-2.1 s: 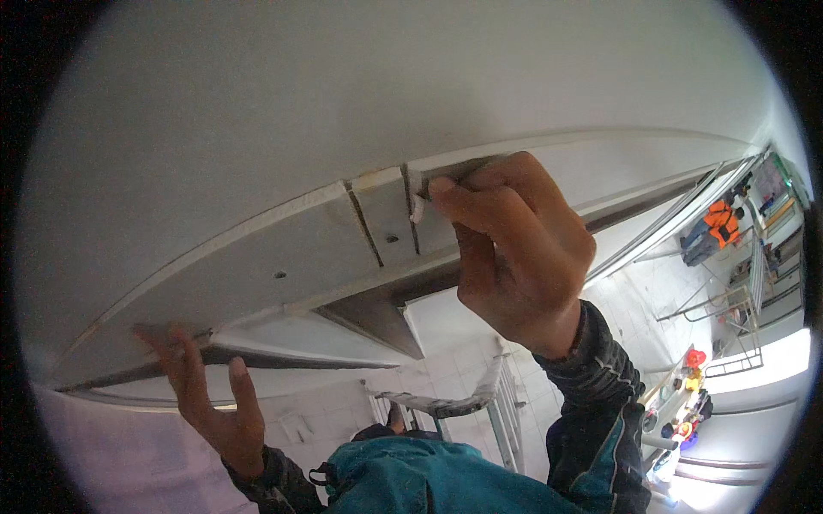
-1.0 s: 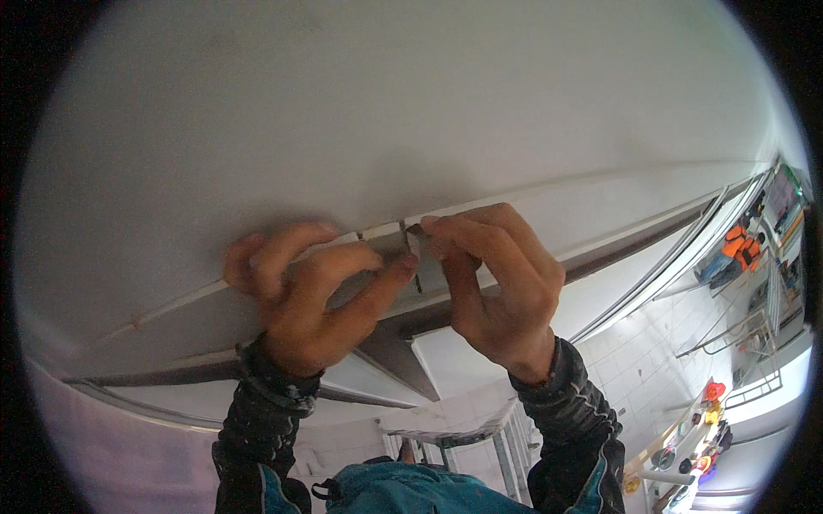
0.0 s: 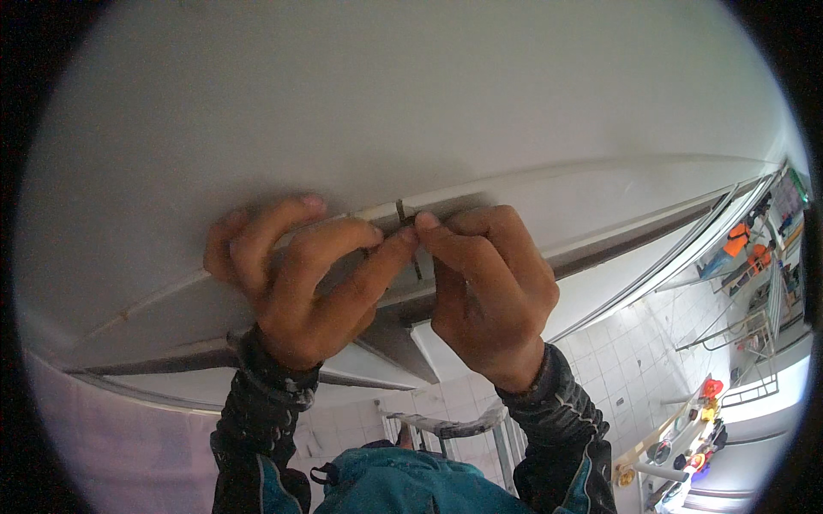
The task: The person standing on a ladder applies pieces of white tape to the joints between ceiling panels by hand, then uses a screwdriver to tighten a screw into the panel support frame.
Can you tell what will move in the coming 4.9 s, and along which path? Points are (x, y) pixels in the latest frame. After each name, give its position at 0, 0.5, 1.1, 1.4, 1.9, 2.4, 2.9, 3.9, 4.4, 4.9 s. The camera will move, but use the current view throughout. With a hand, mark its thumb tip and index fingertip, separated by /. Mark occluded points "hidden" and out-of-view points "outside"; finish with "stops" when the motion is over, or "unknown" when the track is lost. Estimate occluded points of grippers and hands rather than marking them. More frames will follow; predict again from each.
small metal blade: (410, 221) (428, 214) (434, 214) (437, 213) (439, 220) (440, 226) hidden hidden (424, 224) (429, 231)
strip of white tape: (418, 221) (416, 216) (429, 223) (427, 227) (433, 224) (429, 230) (423, 226) (417, 237) (414, 234) (418, 241)
left hand: (392, 255)/(398, 250) (370, 245)/(404, 226) (364, 242)/(402, 220) (371, 236)/(405, 221) (368, 240)/(406, 222) (372, 245)/(399, 227) (366, 237)/(399, 221) (366, 247)/(399, 229) stops
right hand: (439, 236)/(426, 229) (453, 225)/(445, 227) (463, 219)/(445, 222) (465, 227)/(450, 230) (455, 224)/(444, 225) (465, 233)/(451, 231) (464, 220)/(446, 218) (453, 235)/(436, 231) (444, 263)/(447, 233) (441, 266)/(440, 236)

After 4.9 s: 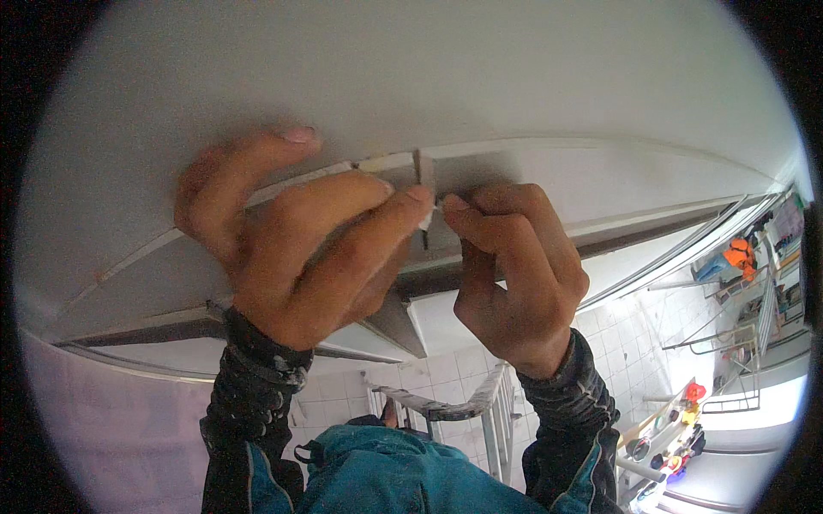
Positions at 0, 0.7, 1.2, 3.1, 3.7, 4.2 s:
small metal blade: (438, 203) (429, 203) (431, 204) (437, 212) (457, 217) (456, 217)
right hand: (449, 244)/(453, 209) (447, 270)/(452, 217) (449, 248)/(448, 214) (462, 245)/(453, 229) (472, 275)/(457, 229) (477, 254)/(461, 230)

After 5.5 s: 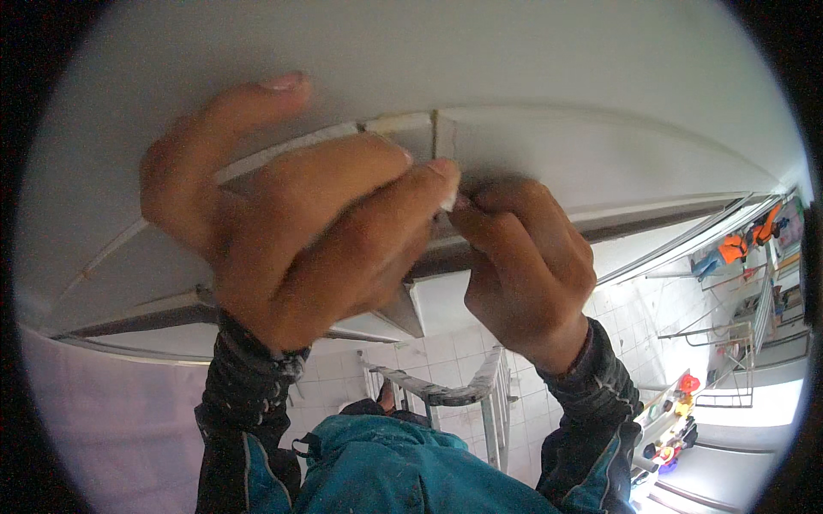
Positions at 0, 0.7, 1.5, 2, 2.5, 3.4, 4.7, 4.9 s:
small metal blade: (460, 200) (449, 197) (465, 205) (452, 206) (445, 204) hidden (571, 304) (539, 355)
strip of white tape: (450, 195) (439, 195) (452, 197) (441, 183) (442, 190) (450, 198) (433, 372) hidden
left hand: (382, 192)/(418, 182) (371, 181)/(419, 171) (377, 185)/(418, 173) (374, 174)/(416, 164) (375, 185)/(411, 174) (390, 190)/(425, 179) (393, 353)/(380, 340) (417, 390)/(412, 380)
right hand: (481, 256)/(470, 217) (480, 246)/(475, 216) (485, 255)/(471, 219) (485, 256)/(475, 220) (485, 260)/(474, 219) (489, 249)/(476, 227) (577, 308)/(582, 298) (545, 356)/(542, 353)

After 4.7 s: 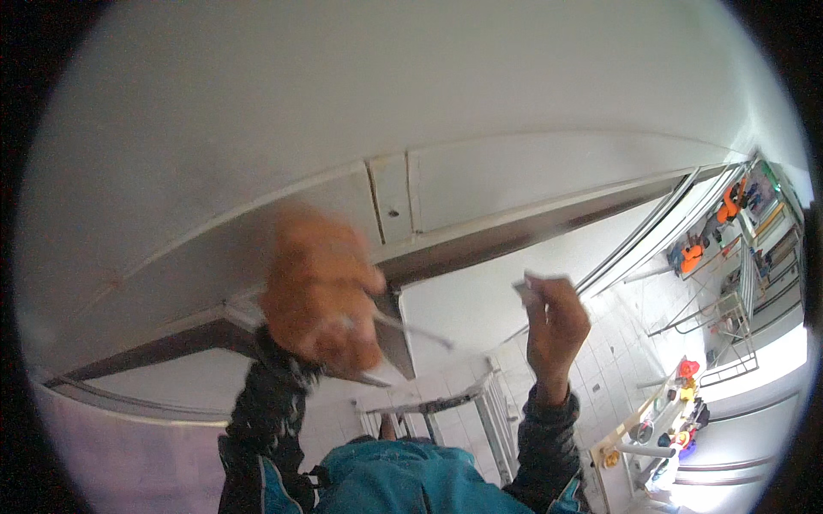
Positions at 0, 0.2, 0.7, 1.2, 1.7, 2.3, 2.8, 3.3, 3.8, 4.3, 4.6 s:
small metal blade: (521, 287) (511, 345) (501, 353) (491, 362) (479, 371) (455, 284) (337, 299) (320, 225) (314, 179) (314, 174) (319, 182)
left hand: (380, 321)/(370, 308) (407, 392)/(402, 383) (365, 404)/(360, 404) (332, 351)/(342, 331) (418, 324)/(425, 252) (229, 262)/(220, 235) (346, 332)/(336, 296) (301, 228)/(299, 218) (318, 197)/(297, 173) (313, 190)/(299, 179) (316, 197)/(305, 187)
right hand: (528, 290)/(528, 279) (516, 345)/(513, 344) (476, 332)/(476, 323) (443, 294)/(432, 274) (486, 368)/(484, 365) (463, 284)/(465, 277) (348, 319)/(349, 303) (434, 266)/(438, 252) (469, 153)/(476, 128) (463, 152)/(470, 123) (478, 152)/(477, 126)

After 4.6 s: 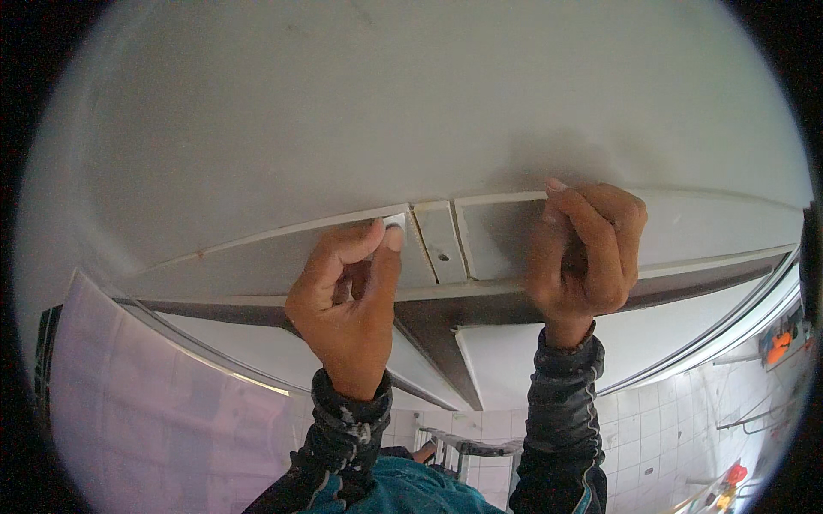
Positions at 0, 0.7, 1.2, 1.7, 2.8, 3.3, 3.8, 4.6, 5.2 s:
small metal blade: (395, 225) (385, 215) (392, 205) (394, 216) stops
left hand: (391, 237)/(380, 228) (382, 232)/(368, 217) (384, 219)/(377, 212) (392, 230)/(384, 226) (380, 231)/(371, 227) (387, 229)/(376, 222) (388, 229)/(379, 223) (383, 237)/(376, 233) (383, 230)/(375, 225)
right hand: (557, 218)/(554, 191) (560, 214)/(550, 194) (561, 207)/(550, 182) (559, 215)/(559, 180) (573, 220)/(562, 195) (572, 216)/(565, 194) (578, 214)/(568, 189) (577, 220)/(566, 197) (573, 213)/(560, 188)

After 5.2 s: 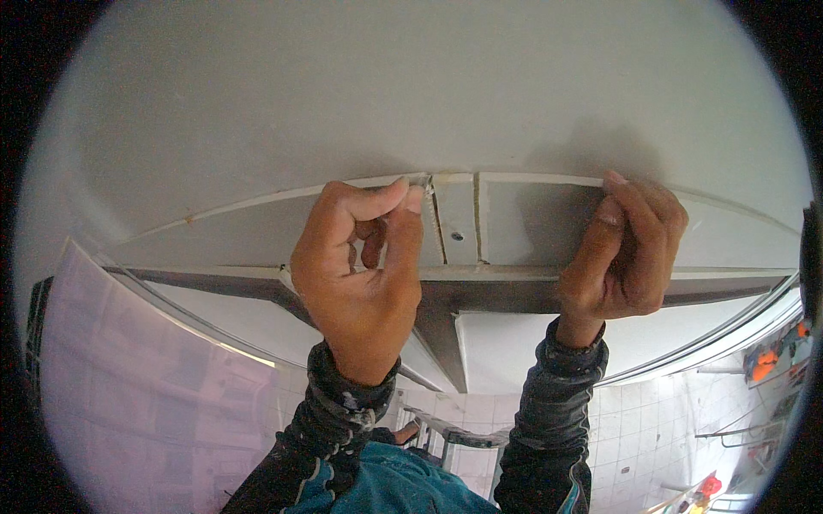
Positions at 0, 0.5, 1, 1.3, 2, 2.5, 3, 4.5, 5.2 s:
small metal blade: (419, 182) (418, 204) (428, 197) (421, 210) (425, 213) (432, 201) (437, 211) (438, 188) (454, 187)
left hand: (411, 198)/(404, 192) (415, 220)/(403, 216) (421, 218)/(415, 209) (425, 225)/(417, 223) (420, 228)/(412, 228) (425, 222)/(416, 213) (430, 229)/(425, 222) (427, 200)/(419, 197) (439, 202)/(434, 195)
right hand: (621, 205)/(613, 177) (626, 212)/(617, 186) (629, 213)/(623, 187) (626, 218)/(621, 194) (629, 222)/(620, 195) (627, 214)/(620, 191) (626, 218)/(618, 190) (637, 225)/(629, 195) (654, 217)/(649, 189)

